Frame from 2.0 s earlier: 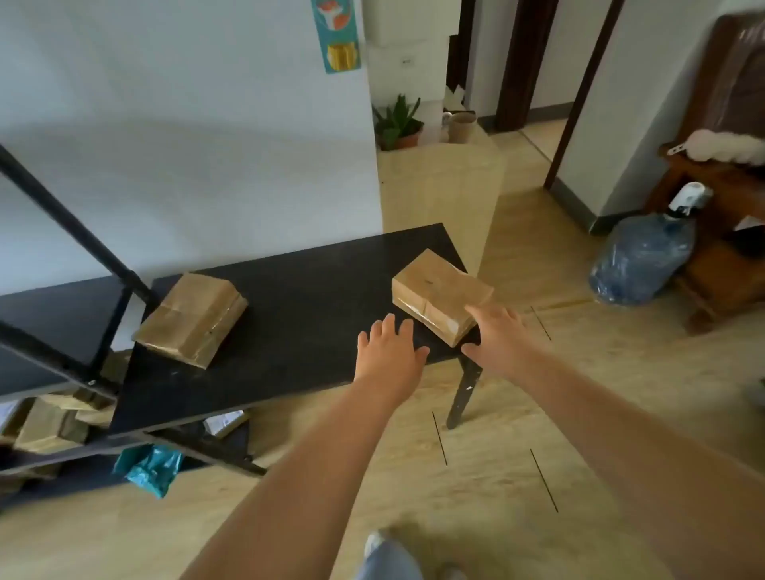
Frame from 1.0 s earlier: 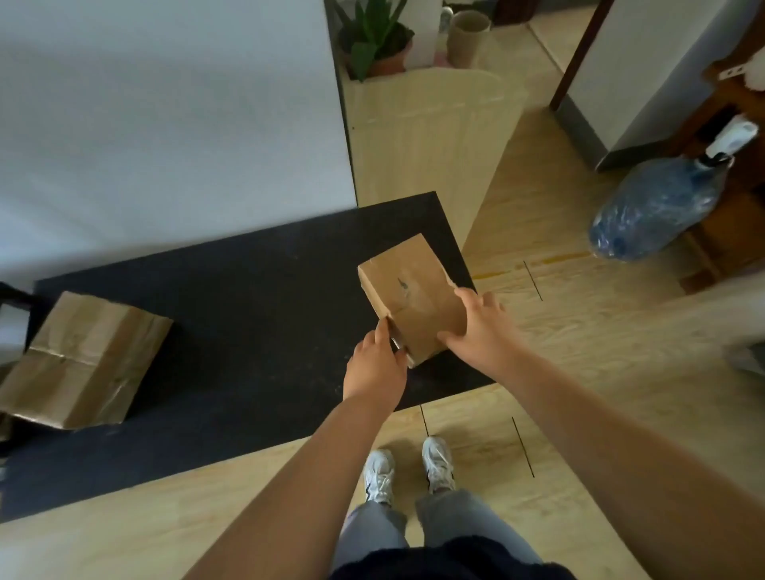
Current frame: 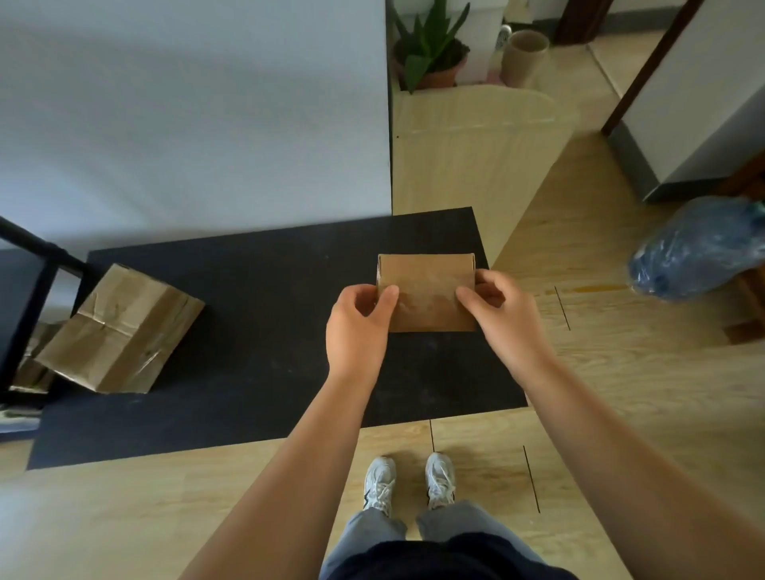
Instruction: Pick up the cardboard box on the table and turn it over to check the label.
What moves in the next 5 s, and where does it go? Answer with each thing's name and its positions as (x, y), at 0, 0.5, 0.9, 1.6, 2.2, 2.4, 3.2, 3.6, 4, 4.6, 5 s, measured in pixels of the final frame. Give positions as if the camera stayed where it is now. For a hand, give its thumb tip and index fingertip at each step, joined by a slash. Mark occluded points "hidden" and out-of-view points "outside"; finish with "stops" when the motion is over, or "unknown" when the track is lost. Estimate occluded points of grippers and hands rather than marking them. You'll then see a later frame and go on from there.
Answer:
cardboard box with shipping label: (427, 293) (423, 282) (419, 313) (411, 330) (412, 322) (412, 320) (423, 333) (420, 343) (411, 344) (412, 311) (417, 273)
left hand: (390, 285)/(375, 283) (377, 317)/(383, 296) (374, 309)/(376, 298) (374, 343)/(385, 300) (378, 325)/(383, 317) (368, 340)/(381, 307) (379, 327)/(379, 307) (389, 354)/(369, 332) (383, 351)/(377, 344) (374, 322)/(358, 298) (361, 293)/(349, 263)
right hand: (460, 287)/(467, 271) (443, 309)/(459, 286) (459, 293)/(462, 279) (436, 325)/(454, 286) (433, 371)/(423, 340) (438, 366)/(425, 333) (450, 349)/(475, 322) (430, 360)/(451, 345) (431, 353)/(452, 328) (443, 324)/(456, 292) (481, 288)/(471, 252)

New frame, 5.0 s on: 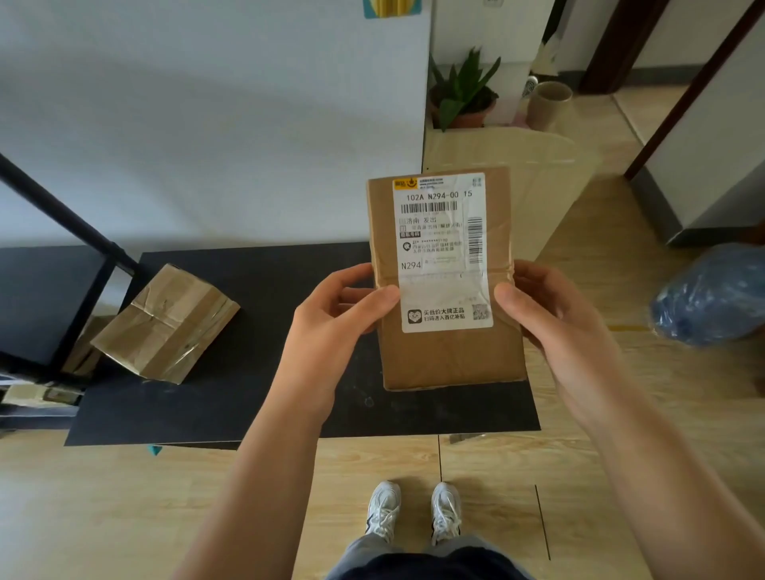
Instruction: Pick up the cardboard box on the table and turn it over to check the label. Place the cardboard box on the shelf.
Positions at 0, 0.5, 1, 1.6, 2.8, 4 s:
cardboard box with shipping label: (446, 279) (455, 261) (472, 251) (401, 315) outside outside
left hand: (396, 292)/(385, 269) (407, 279)/(385, 247) (416, 263)/(395, 237) (350, 320)/(328, 298) outside outside
right hand: (501, 294)/(493, 266) (528, 285)/(506, 242) (547, 272)/(522, 230) (470, 302)/(444, 277) outside outside

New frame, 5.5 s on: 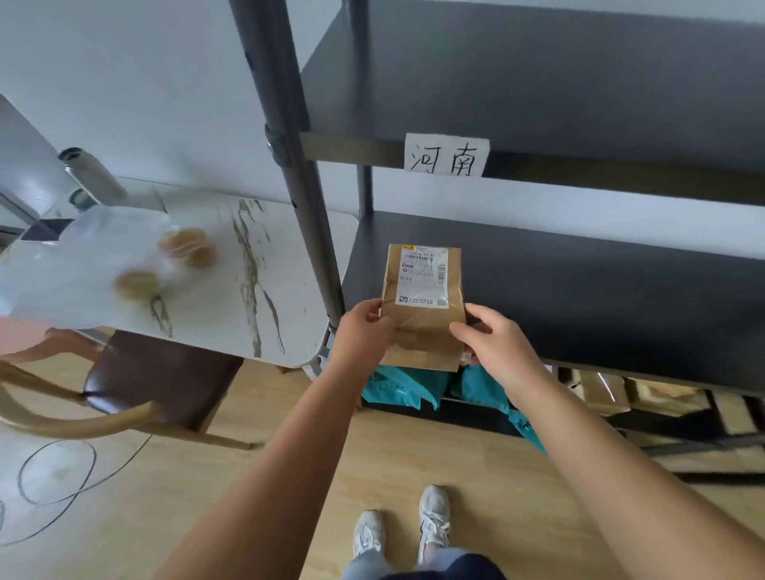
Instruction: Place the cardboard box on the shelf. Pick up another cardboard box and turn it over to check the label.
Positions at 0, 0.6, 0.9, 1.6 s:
cardboard box with shipping label: (422, 306) (422, 263) (422, 264) (452, 274)
left hand: (388, 321)/(384, 300) (393, 300)/(399, 279) (388, 301)/(386, 272) (605, 446)/(622, 399)
right hand: (452, 321)/(462, 299) (444, 295)/(455, 278) (459, 297)/(471, 277) (684, 470)/(701, 447)

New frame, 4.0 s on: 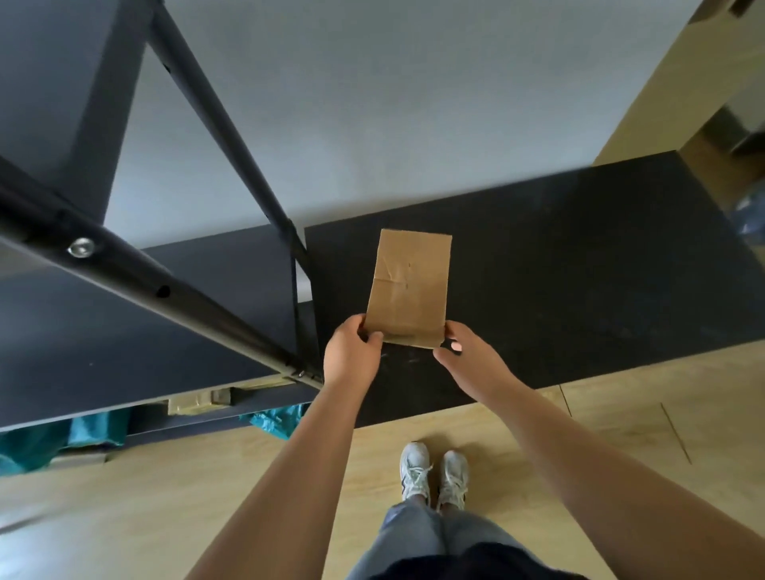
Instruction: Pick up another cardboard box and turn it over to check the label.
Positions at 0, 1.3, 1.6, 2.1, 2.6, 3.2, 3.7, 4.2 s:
cardboard box with shipping label: (409, 288) (422, 255) (424, 261) (448, 305) (452, 310) (452, 308) (453, 303) (465, 309)
left hand: (378, 330)/(364, 315) (399, 284)/(399, 269) (397, 278)/(402, 278) (417, 319)/(424, 321) (419, 315)/(423, 279) (431, 342)/(425, 316) (416, 321)/(422, 271) (439, 318)/(430, 310)
right hand: (435, 346)/(440, 323) (461, 268)/(460, 250) (467, 249)/(461, 247) (465, 288)/(461, 263) (474, 292)/(472, 260) (490, 337)/(477, 309) (507, 319)/(486, 290) (486, 322)/(502, 296)

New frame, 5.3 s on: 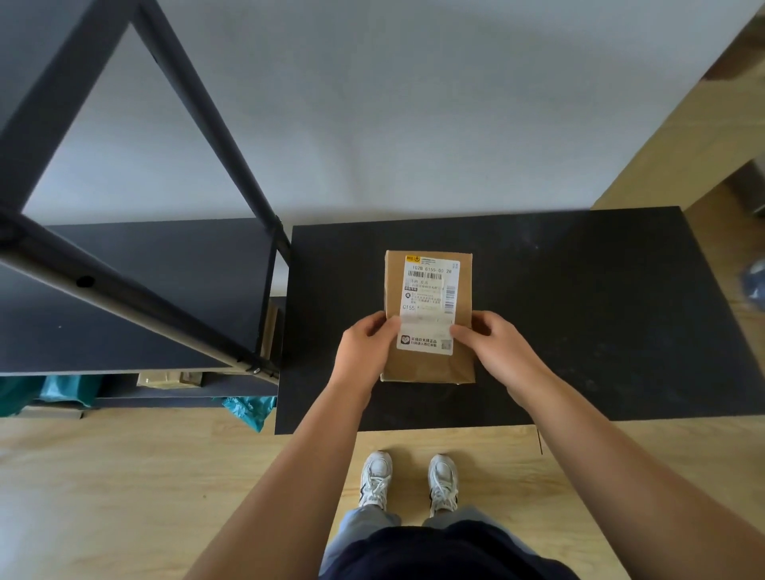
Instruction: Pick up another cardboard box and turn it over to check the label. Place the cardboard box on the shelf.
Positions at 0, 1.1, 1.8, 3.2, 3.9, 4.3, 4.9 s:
cardboard box with shipping label: (428, 317) (484, 241) (516, 245) outside outside outside hidden
left hand: (397, 315)/(396, 310) (420, 285)/(394, 229) (437, 309)/(413, 228) unknown
right hand: (449, 324)/(460, 313) (577, 277)/(552, 204) (600, 289)/(590, 204) outside outside outside unknown

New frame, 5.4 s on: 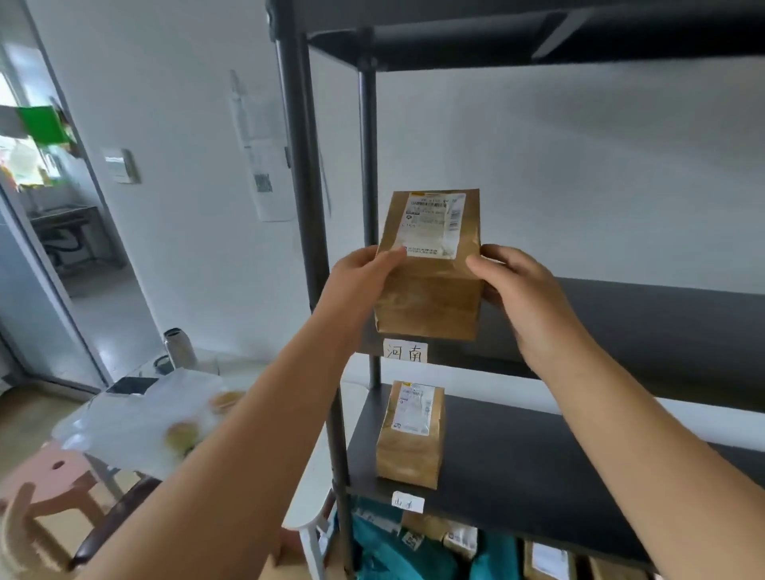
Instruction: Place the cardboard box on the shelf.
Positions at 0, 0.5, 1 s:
cardboard box with shipping label: (429, 263) (423, 279) (414, 280)
left hand: (405, 248)/(404, 254) (403, 253)/(401, 258) (399, 263)/(376, 236)
right hand: (466, 253)/(464, 246) (451, 258)/(446, 262) (461, 273)/(483, 266)

